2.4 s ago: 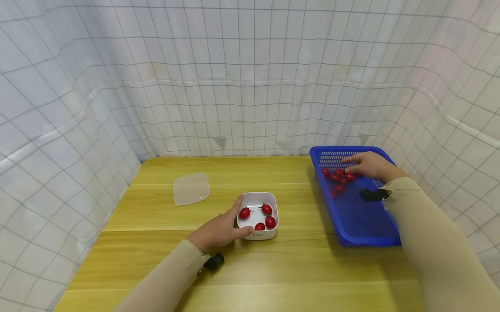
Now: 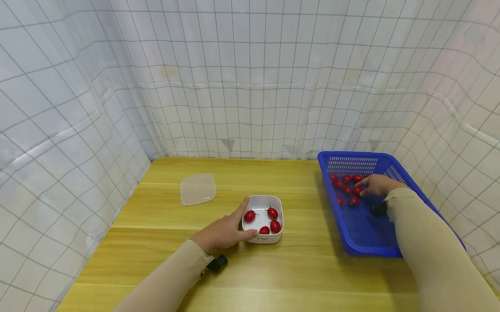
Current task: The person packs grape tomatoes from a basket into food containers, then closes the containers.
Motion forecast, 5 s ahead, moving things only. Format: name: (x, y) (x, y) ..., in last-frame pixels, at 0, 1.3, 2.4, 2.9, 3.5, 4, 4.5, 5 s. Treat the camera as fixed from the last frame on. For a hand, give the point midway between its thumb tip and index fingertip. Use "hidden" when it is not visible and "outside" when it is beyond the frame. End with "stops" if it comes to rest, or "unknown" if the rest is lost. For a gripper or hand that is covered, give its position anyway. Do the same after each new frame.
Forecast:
red grape tomato: (357, 191) (358, 190) (360, 169) (308, 170) (271, 193) (265, 199) (259, 218) (259, 218)
right hand: (350, 193) (350, 193) (350, 171) (299, 170) (263, 196) (257, 201) (255, 201) (280, 175)

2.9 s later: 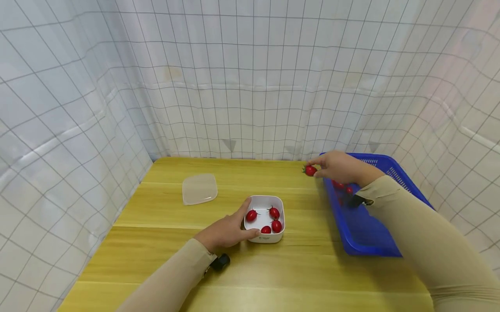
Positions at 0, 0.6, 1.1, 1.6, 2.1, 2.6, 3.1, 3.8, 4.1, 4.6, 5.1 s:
red grape tomato: (310, 171) (274, 193) (268, 199) (262, 217) stops
right hand: (300, 171) (265, 196) (259, 200) (257, 201) (282, 175) (340, 179) (345, 199) (346, 203) stops

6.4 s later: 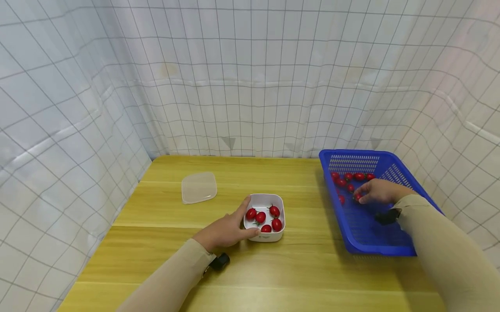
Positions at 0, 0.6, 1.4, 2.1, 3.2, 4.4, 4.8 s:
red grape tomato: (358, 197) (353, 174) (283, 190) (273, 197) (269, 217) stops
right hand: (348, 200) (340, 177) (273, 192) (262, 200) (270, 190) (345, 184) (343, 188)

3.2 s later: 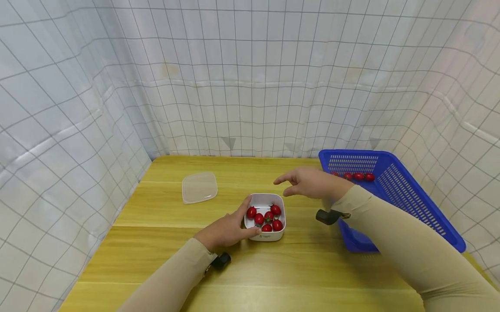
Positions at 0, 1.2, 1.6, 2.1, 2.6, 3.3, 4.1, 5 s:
red grape tomato: (350, 187) (350, 187) (350, 187) (351, 188) (351, 189) (352, 191) (353, 177) (284, 186)
right hand: (270, 189) (344, 183) (343, 188) (343, 190) (342, 192) (343, 195) (343, 180) (275, 189)

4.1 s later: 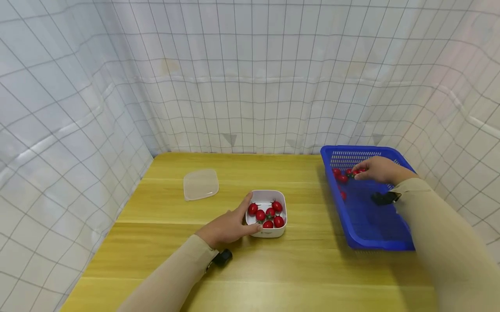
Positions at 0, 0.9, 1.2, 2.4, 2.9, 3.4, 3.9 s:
red grape tomato: (355, 173) (285, 183) (276, 188) (272, 193) (264, 204) stops
right hand: (345, 176) (276, 186) (267, 193) (262, 195) (267, 188) (317, 164) (336, 193)

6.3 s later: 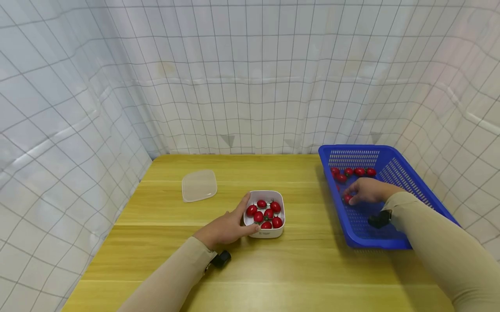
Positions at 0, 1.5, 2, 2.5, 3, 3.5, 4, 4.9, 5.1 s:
red grape tomato: (348, 198) (348, 199) (350, 188) (335, 172) (293, 183) (272, 195) (270, 197) hidden hidden
right hand: (339, 201) (338, 202) (338, 192) (322, 176) (283, 187) (262, 198) (260, 200) (259, 194) (270, 180)

